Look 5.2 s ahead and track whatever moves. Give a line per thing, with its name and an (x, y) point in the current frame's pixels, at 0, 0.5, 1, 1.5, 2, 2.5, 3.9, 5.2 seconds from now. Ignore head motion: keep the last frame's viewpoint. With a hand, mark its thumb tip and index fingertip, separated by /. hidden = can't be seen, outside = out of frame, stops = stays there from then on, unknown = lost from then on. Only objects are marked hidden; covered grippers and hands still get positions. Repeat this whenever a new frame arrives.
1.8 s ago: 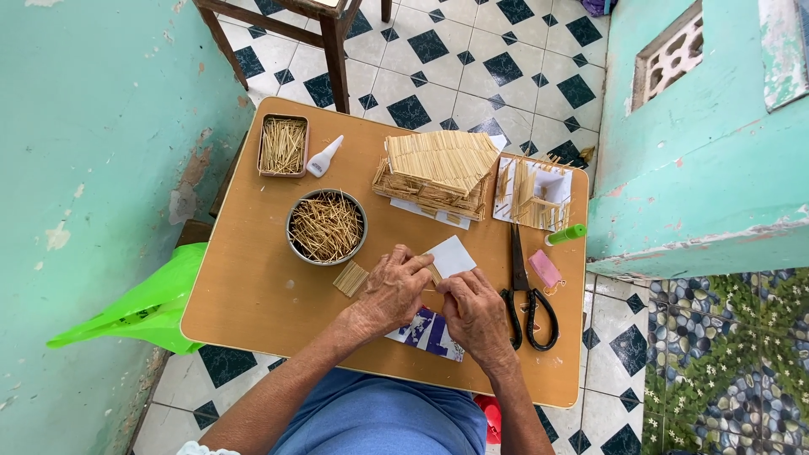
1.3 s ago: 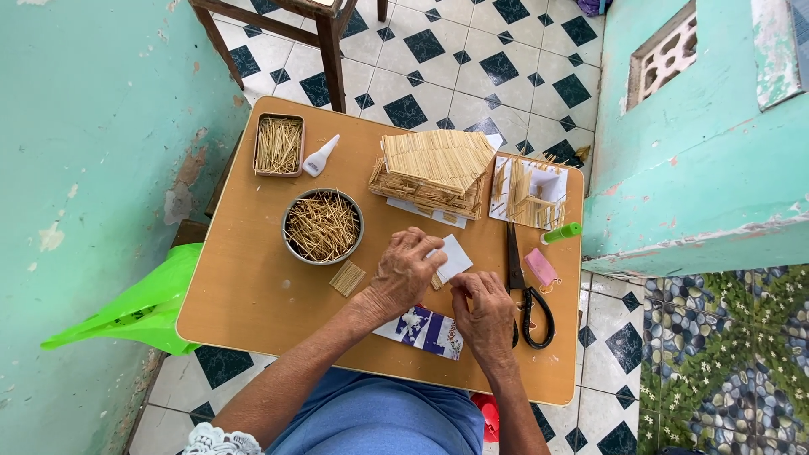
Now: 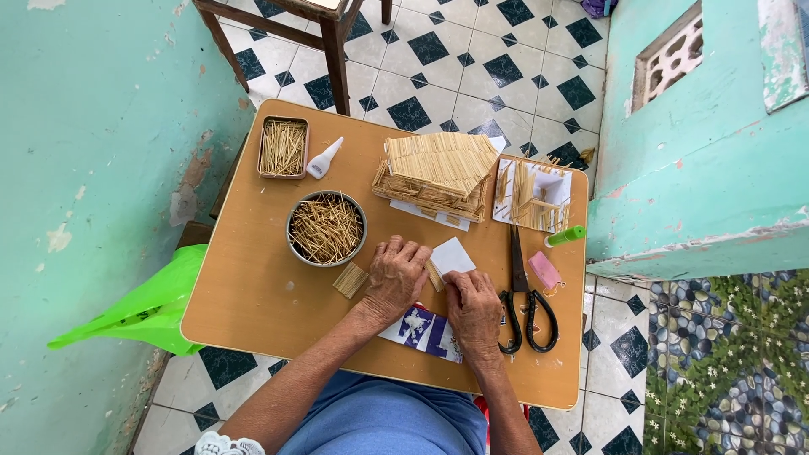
left hand: (424, 271)/(426, 257) (425, 271)/(429, 268) (425, 271)/(428, 266) (428, 271)/(429, 266) (428, 270)/(430, 265) (433, 278)/(434, 274) (435, 284)/(433, 277) (357, 253)/(319, 209)
right hand: (449, 283)/(447, 281) (452, 282)/(447, 278) (455, 286)/(450, 278) (450, 288)/(443, 281) (449, 288)/(444, 276) (452, 291)/(447, 274) (463, 287)/(458, 279) (358, 239)/(357, 234)

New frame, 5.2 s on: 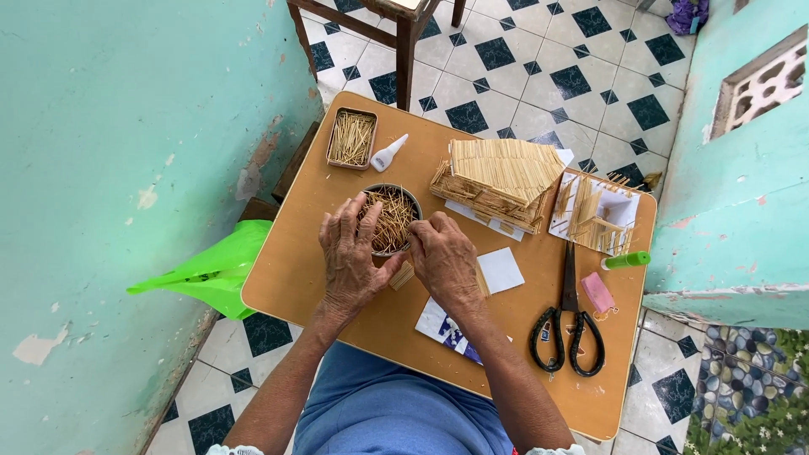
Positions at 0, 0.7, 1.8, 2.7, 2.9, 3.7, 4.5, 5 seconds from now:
thin wooden stick: hidden hidden hidden (395, 187) (389, 188) (375, 186) (384, 188) (385, 187)
left hand: (409, 250)/(380, 203) (391, 244)/(371, 205) (385, 228)/(382, 203) (365, 225)/(367, 196) (361, 222)/(363, 195) (368, 206)/(374, 191) stops
right hand: (412, 236)/(411, 231) (397, 229)/(395, 203) (405, 206)/(400, 191) (409, 181)/(406, 160) (405, 186)/(399, 166) (398, 187)/(383, 174) (405, 183)/(399, 167) (410, 180)/(404, 168)

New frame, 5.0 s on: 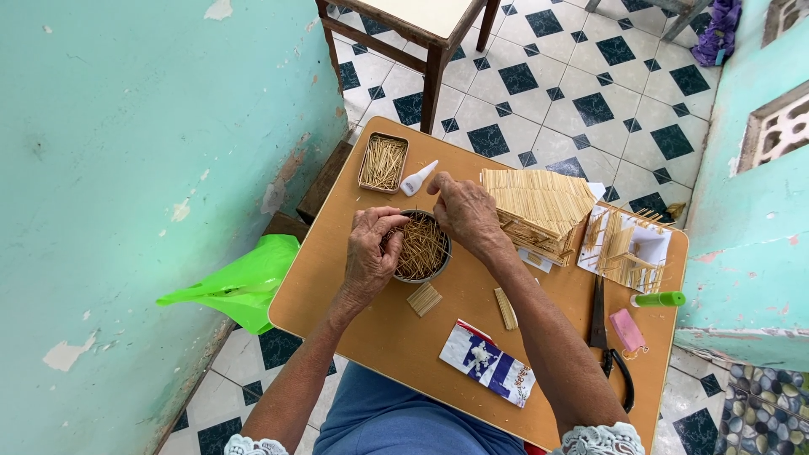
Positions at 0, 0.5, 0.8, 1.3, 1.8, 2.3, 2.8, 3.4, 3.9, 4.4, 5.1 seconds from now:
thin wooden stick: (417, 214) (417, 215) (423, 214) (473, 238) (524, 313) (513, 308) (508, 307) (508, 306) (507, 306) (507, 308) (509, 313)
left hand: (398, 231)/(408, 221) (398, 231)/(407, 223) (399, 232)/(407, 221) (464, 247)/(466, 239) (521, 295)/(526, 302) (493, 303)/(502, 294) (493, 302)/(496, 291) (492, 298)/(495, 292) (491, 299)/(495, 292) (493, 300)/(504, 293) (490, 300)/(499, 307)
right hand: (441, 206)/(435, 195) (441, 212)/(436, 201) (443, 210)/(440, 196) (490, 223)/(494, 211) (530, 326)/(531, 322) (526, 327)/(524, 322) (521, 322)/(519, 319) (518, 319)/(516, 314) (519, 320)/(513, 312) (520, 321)/(511, 312) (523, 331)/(533, 316)

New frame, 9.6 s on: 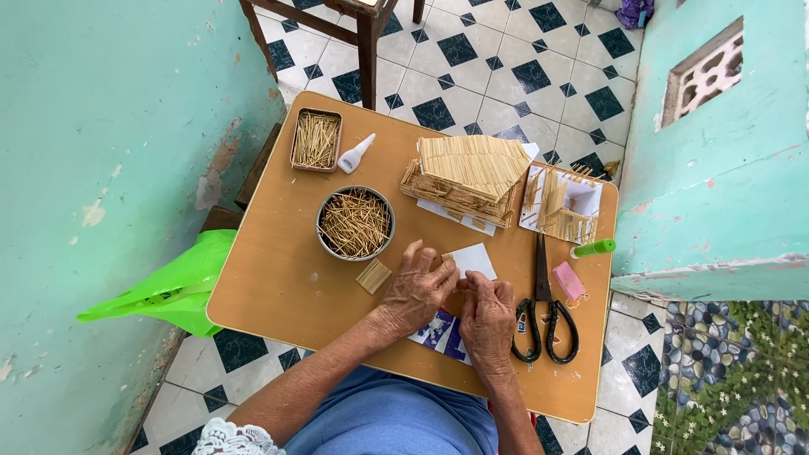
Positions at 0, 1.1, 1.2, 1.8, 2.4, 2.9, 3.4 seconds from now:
left hand: (443, 282)/(454, 274) (450, 284)/(451, 278) (451, 284)/(453, 279) (446, 291)/(456, 281) (405, 263)/(420, 252) (335, 193)/(334, 192) (307, 182)/(308, 185)
right hand: (473, 294)/(469, 277) (472, 292)/(475, 279) (474, 290)/(475, 279) (483, 291)/(484, 281) (462, 276)/(463, 268) (450, 282)/(447, 277) (450, 286)/(449, 278)

